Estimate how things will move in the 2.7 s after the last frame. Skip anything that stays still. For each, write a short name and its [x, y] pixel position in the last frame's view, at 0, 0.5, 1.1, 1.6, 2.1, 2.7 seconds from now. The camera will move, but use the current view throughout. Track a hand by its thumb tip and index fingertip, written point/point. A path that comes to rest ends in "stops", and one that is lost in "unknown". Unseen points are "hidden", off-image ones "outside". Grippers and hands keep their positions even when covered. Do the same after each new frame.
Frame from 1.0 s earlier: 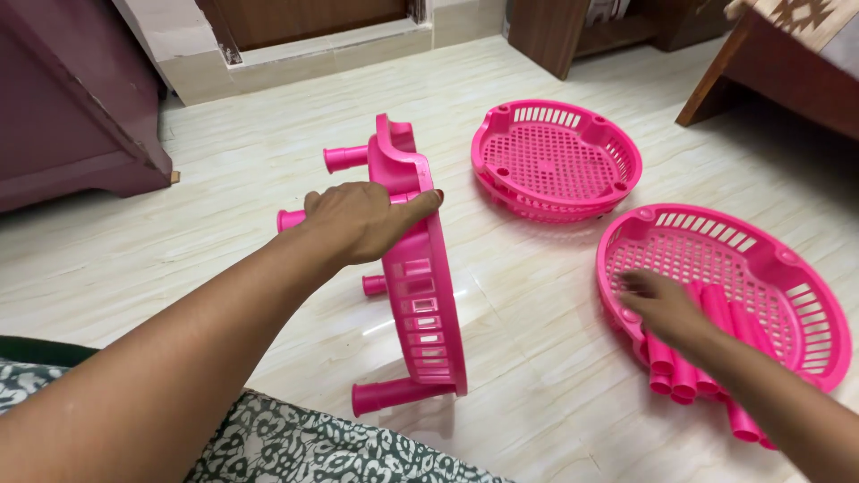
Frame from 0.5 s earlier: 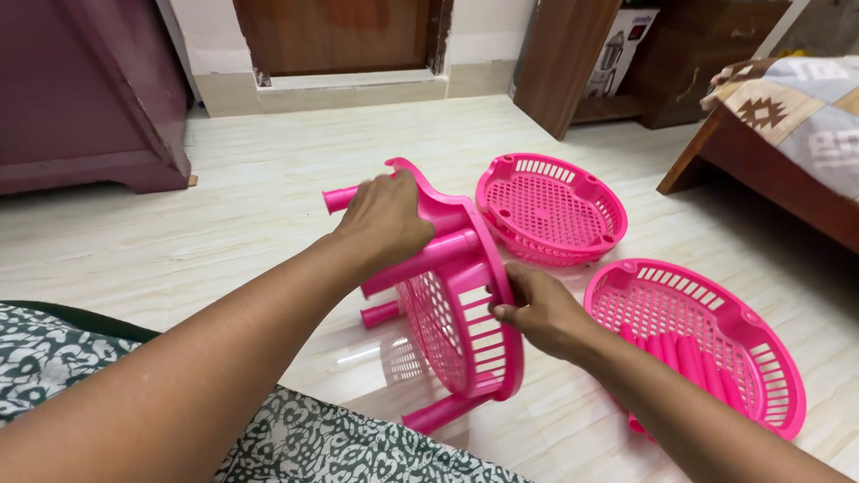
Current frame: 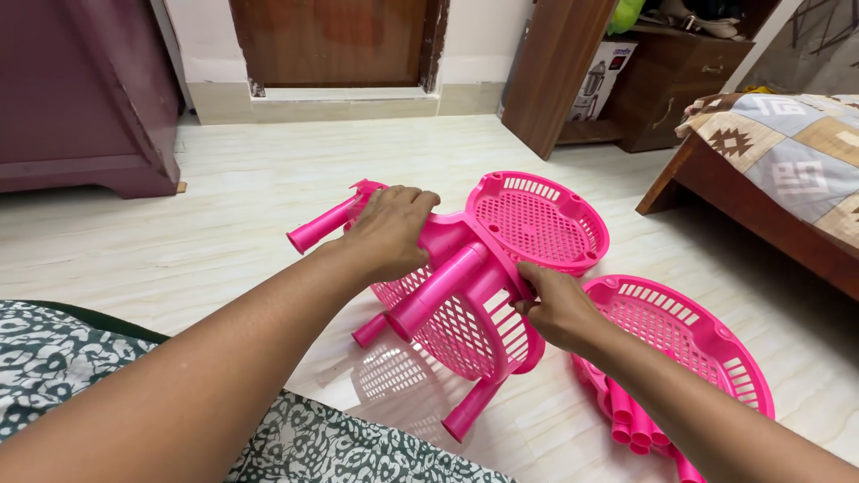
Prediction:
pink plastic basket tray with legs: [446, 293] [424, 286] [421, 284] [455, 306] stops
left hand: [426, 258]/[434, 202] [436, 260]/[428, 256] [436, 247]/[427, 260] [451, 268]/[448, 277] [452, 264]/[448, 269] [464, 252]/[465, 274]
right hand: [518, 306]/[509, 284] [521, 294]/[521, 282] [496, 288]/[491, 304] [510, 299]/[515, 306] [513, 296]/[505, 297] [516, 294]/[515, 300]

